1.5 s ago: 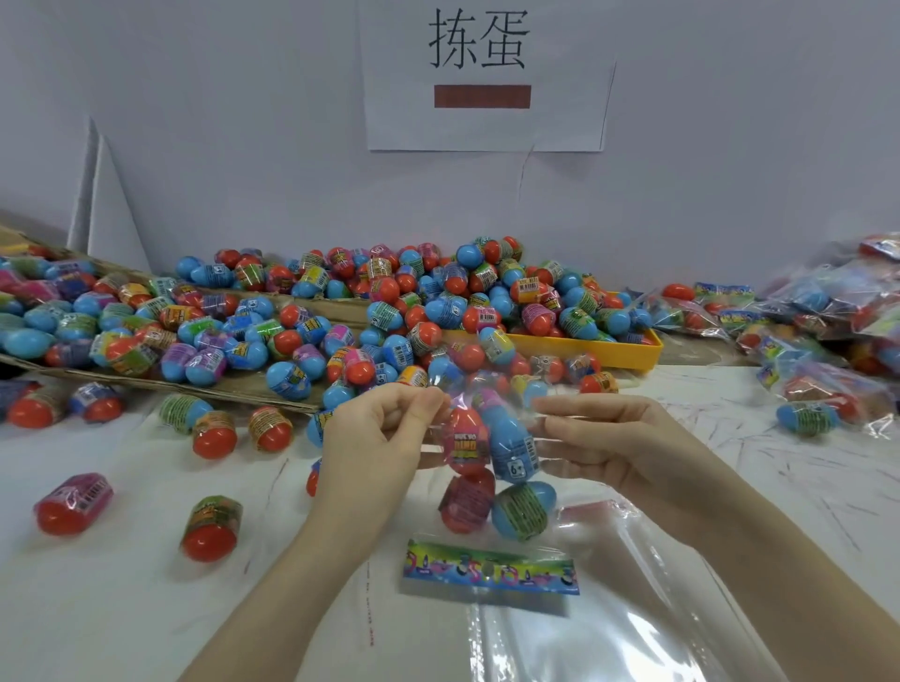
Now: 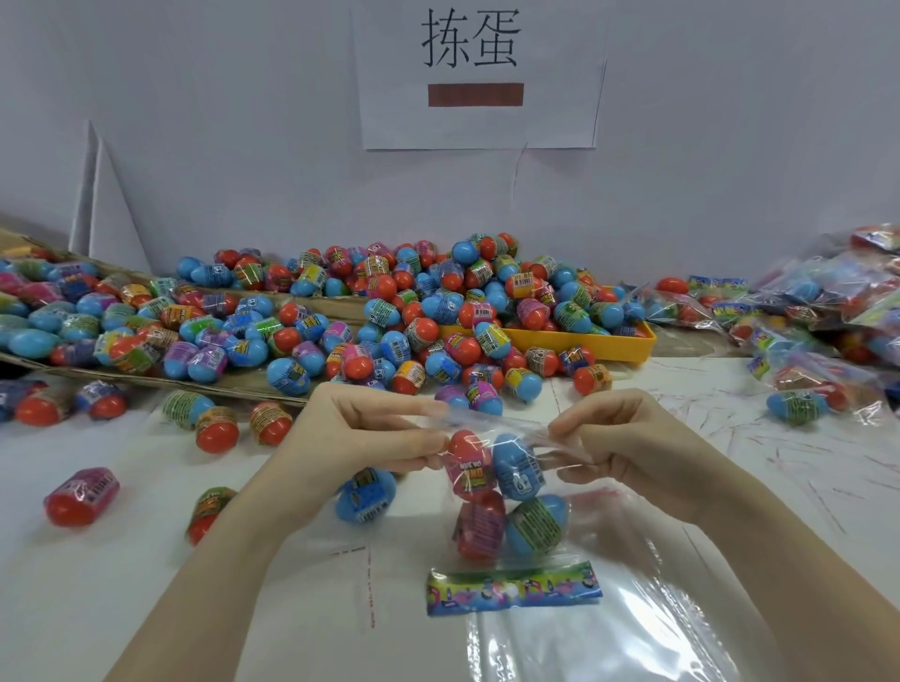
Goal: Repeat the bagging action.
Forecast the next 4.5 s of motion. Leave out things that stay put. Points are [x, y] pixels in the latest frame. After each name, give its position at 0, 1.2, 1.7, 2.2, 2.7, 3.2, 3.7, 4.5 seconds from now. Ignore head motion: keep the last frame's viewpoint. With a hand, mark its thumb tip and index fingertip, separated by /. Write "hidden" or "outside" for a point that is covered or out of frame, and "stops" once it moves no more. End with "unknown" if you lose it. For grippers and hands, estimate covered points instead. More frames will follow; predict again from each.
clear bag of red and blue toy eggs: [506, 509] [513, 540] [516, 521] hidden hidden hidden hidden hidden
clear plastic bag with colorful header: hidden hidden hidden [616, 583] [620, 628] [551, 548] [539, 530] [521, 547]
left hand: [441, 450]/[459, 411] [470, 510]/[462, 468] [456, 476]/[471, 438] [446, 418]/[419, 434] [532, 560]/[498, 456] [537, 488]/[511, 389] [542, 479]/[532, 438] [535, 489]/[540, 444]
right hand: [554, 466]/[552, 447] [501, 460]/[495, 409] [537, 517]/[498, 473] [611, 384]/[595, 341] [528, 543]/[517, 504] [587, 444]/[547, 342] [560, 432]/[539, 313] [678, 359]/[696, 301]

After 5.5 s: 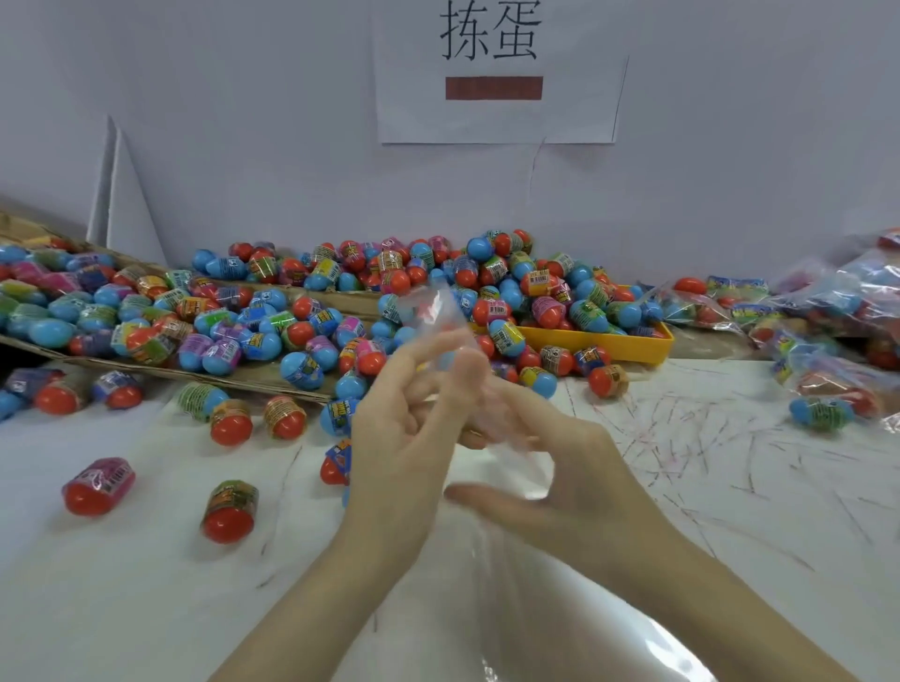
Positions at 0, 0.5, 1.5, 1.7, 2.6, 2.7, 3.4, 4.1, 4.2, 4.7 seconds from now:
clear plastic bag with colorful header: [471, 387] [438, 348] [510, 337] [522, 361] [527, 392] [526, 392] [411, 389] [437, 434] [466, 441] [479, 445]
blue toy egg with blue label: [385, 501] [385, 501] [630, 260] [579, 318] [512, 398] [504, 404] [381, 406] [403, 436] [432, 452] [464, 493]
red toy egg with orange label: hidden hidden hidden hidden hidden hidden [402, 453] [547, 292] [551, 279] [512, 362]
left hand: [497, 351]/[481, 330] [421, 348]/[440, 339] [529, 418]/[505, 362] [541, 428]/[529, 370] [562, 431]/[541, 361] [563, 427]/[543, 362] [393, 328]/[415, 335] [413, 347]/[432, 357] [444, 360]/[461, 375] [465, 355]/[514, 372]
right hand: [429, 495]/[437, 384] [570, 334]/[529, 340] [615, 307]/[632, 233] [538, 357]/[598, 286] [521, 415]/[501, 354] [516, 396]/[492, 347] [534, 278]/[514, 300] [535, 312]/[561, 284] [544, 310]/[574, 259] [500, 389]/[499, 352]

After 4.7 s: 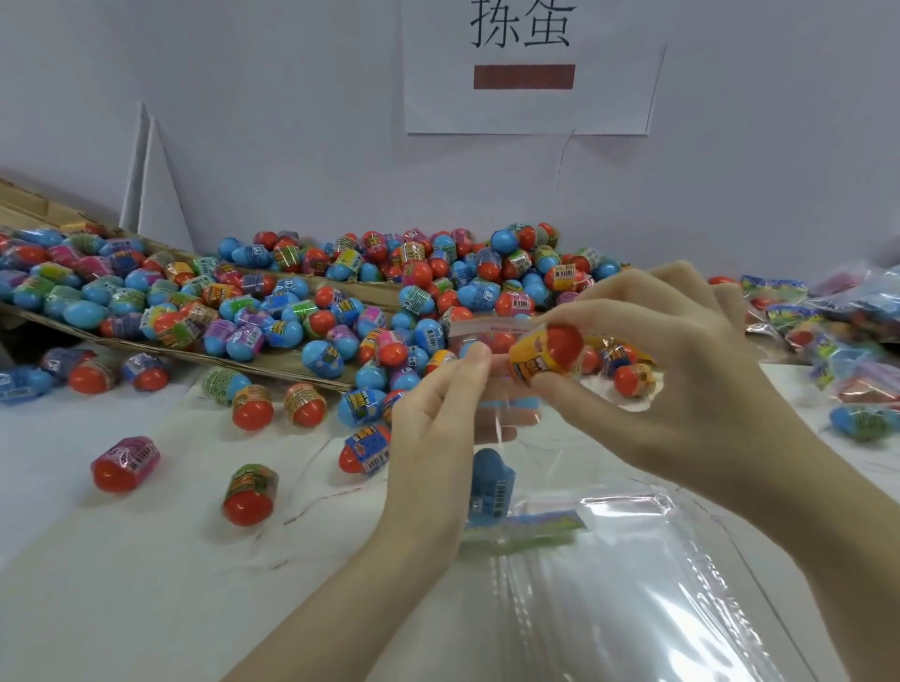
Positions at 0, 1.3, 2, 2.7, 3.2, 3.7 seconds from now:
clear plastic bag with colorful header: [503, 439] [540, 420] [600, 488] [549, 395] [554, 408] [554, 425]
blue toy egg with blue label: [489, 487] [515, 450] [559, 514] [516, 449] [519, 460] [523, 469]
red toy egg with orange label: [546, 352] hidden [628, 553] [565, 432] [565, 444] [571, 461]
blue toy egg with purple label: hidden hidden [493, 392] [681, 251] [573, 337] [566, 360]
left hand: [492, 346]/[542, 365] [593, 457]/[562, 389] [602, 555]/[650, 530] [600, 456]/[578, 402] [600, 456]/[574, 396] [596, 488]/[575, 405]
right hand: [528, 382]/[526, 344] [525, 450]/[541, 463] [455, 401]/[465, 364] [701, 256]/[716, 215] [561, 358]/[561, 312] [556, 370]/[544, 336]

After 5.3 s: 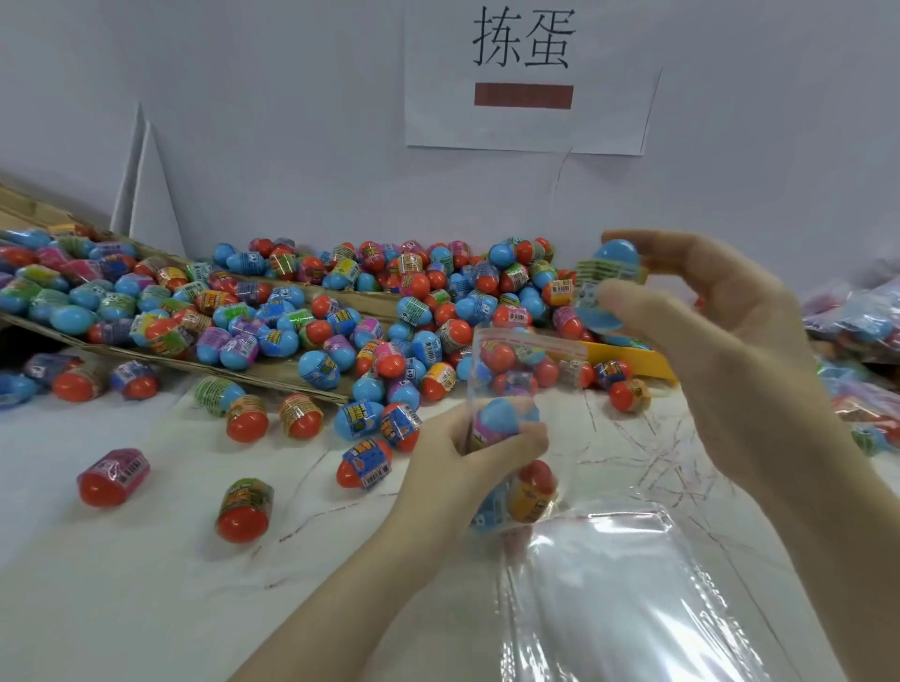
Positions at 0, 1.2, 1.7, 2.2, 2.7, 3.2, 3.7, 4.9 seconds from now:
clear plastic bag with colorful header: [520, 433] hidden [538, 481] [532, 492] [533, 496] [534, 512] [542, 516] [540, 522]
blue toy egg with blue label: [491, 506] hidden [491, 531] [490, 536] [497, 540] [497, 549] [502, 562] [500, 565]
red toy egg with orange label: [530, 491] hidden [548, 542] [555, 554] [559, 557] [557, 568] [559, 570] [557, 575]
blue toy egg with purple label: [499, 423] hidden [517, 451] [511, 473] [514, 476] [520, 488] [527, 492] [528, 495]
blue toy egg with green label: [609, 285] [574, 396] [573, 447] [570, 474] [569, 480] [570, 494] [570, 498] [567, 506]
right hand: [578, 292]/[602, 236] [574, 418]/[540, 358] [555, 404]/[553, 422] [559, 402]/[555, 332] [560, 349]/[555, 327] [537, 385]/[526, 379] [534, 366]/[539, 381] [535, 375]/[553, 404]

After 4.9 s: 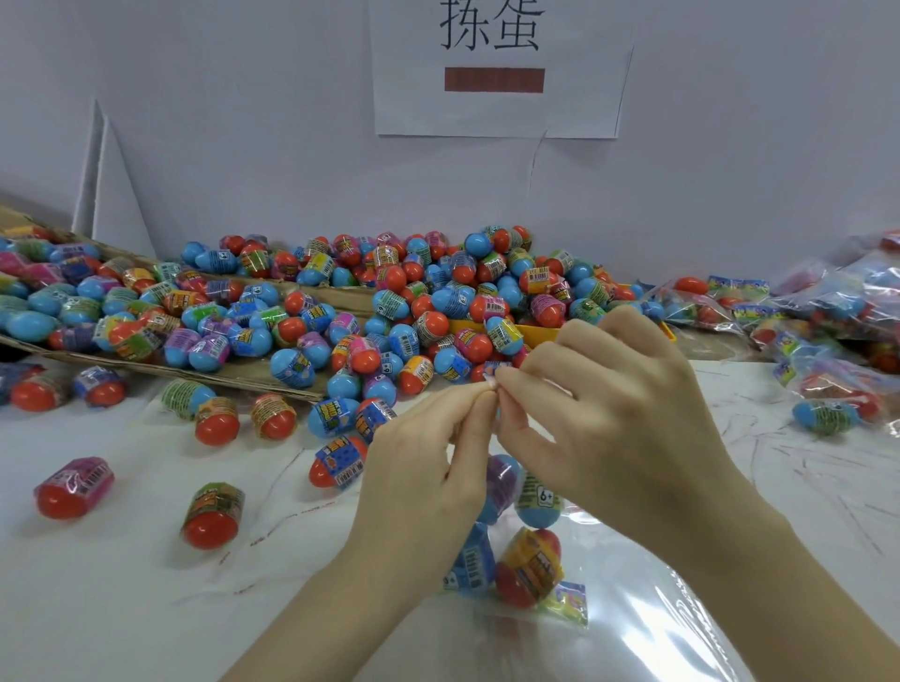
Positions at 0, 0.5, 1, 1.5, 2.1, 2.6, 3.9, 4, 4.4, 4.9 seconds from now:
clear plastic bag with colorful header: [512, 513] [515, 516] [513, 486] [488, 475] [489, 481] [485, 475] [504, 464] [506, 460] [493, 443] [483, 444]
blue toy egg with blue label: [471, 560] [472, 566] [490, 533] [452, 526] [455, 536] [450, 525] [469, 504] [473, 499] [454, 489] [449, 492]
red toy egg with orange label: [529, 567] [532, 574] [546, 526] [509, 524] [513, 535] [509, 528] [522, 509] [527, 503] [507, 494] [505, 499]
blue toy egg with purple label: [499, 487] [498, 493] [499, 466] [465, 460] [469, 467] [466, 462] [485, 434] [487, 431] [467, 423] [463, 431]
blue toy egg with green label: [539, 496] [541, 497] [548, 453] [513, 454] [516, 462] [517, 458] [529, 440] [534, 434] [520, 433] [512, 435]
left hand: [489, 392]/[523, 404] [499, 392]/[529, 424] [466, 369]/[505, 381] [425, 359]/[469, 367] [432, 363]/[477, 376] [424, 360]/[470, 371] [426, 400]/[455, 397] [458, 394]/[485, 402] [472, 383]/[492, 401] [446, 368]/[463, 374]
right hand: [503, 364]/[524, 394] [519, 349]/[535, 393] [693, 332]/[700, 351] [748, 361]/[732, 353] [807, 250]/[654, 286] [569, 350]/[561, 296] [484, 445]/[489, 368] [488, 440]/[497, 361] [482, 417]/[481, 371] [530, 366]/[492, 369]

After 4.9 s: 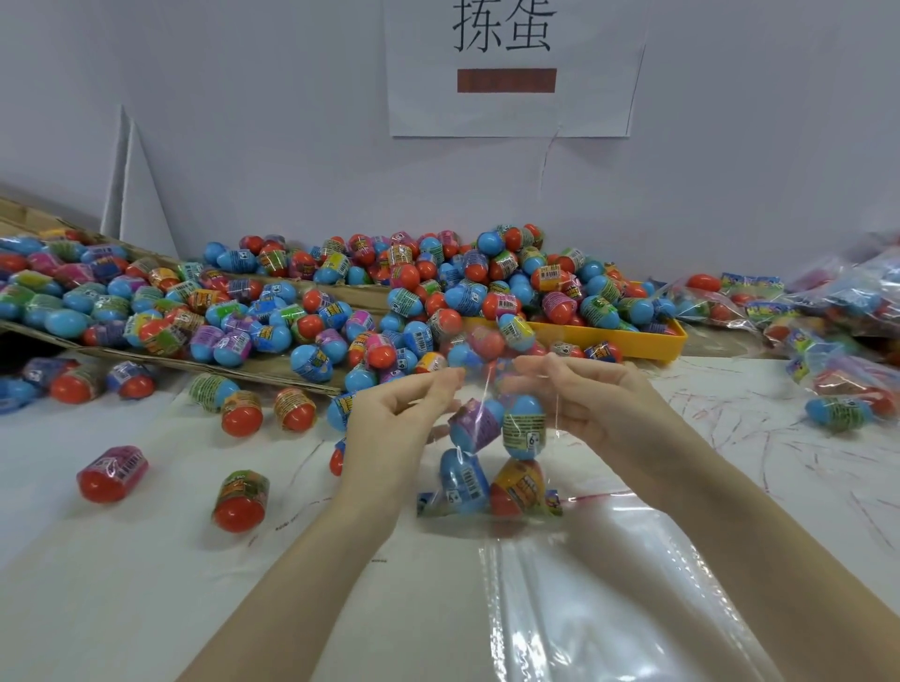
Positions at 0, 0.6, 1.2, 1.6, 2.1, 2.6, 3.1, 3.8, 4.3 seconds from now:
clear plastic bag with colorful header: [496, 436] [492, 435] [504, 451] [498, 461] [496, 490] [496, 498] [498, 495] [511, 470] [573, 420]
blue toy egg with blue label: [464, 481] [461, 479] [476, 493] [470, 502] [464, 521] [464, 519] [461, 513] [472, 506] [528, 440]
red toy egg with orange label: [517, 488] [512, 486] [531, 494] [525, 506] [523, 521] [522, 524] [519, 532] [535, 505] [585, 459]
blue toy egg with purple label: [477, 423] [474, 424] [484, 432] [479, 441] [474, 458] [475, 458] [484, 457] [499, 438] [558, 382]
blue toy egg with green label: [525, 427] [518, 424] [531, 430] [529, 442] [523, 455] [521, 460] [531, 449] [553, 435] [630, 401]
left hand: [460, 363]/[477, 369] [450, 371]/[466, 376] [450, 417]/[461, 408] [450, 431]/[461, 400] [439, 463]/[455, 445] [459, 477]/[452, 453] [469, 466]/[457, 423] [479, 475]/[507, 429] [444, 389]/[483, 373]
right hand: [542, 360]/[505, 363] [533, 393]/[512, 394] [553, 405]/[536, 403] [557, 420]/[539, 403] [550, 424]/[549, 432] [561, 447]/[557, 460] [502, 497]/[479, 470] [570, 485]/[518, 424] [678, 465]/[592, 387]

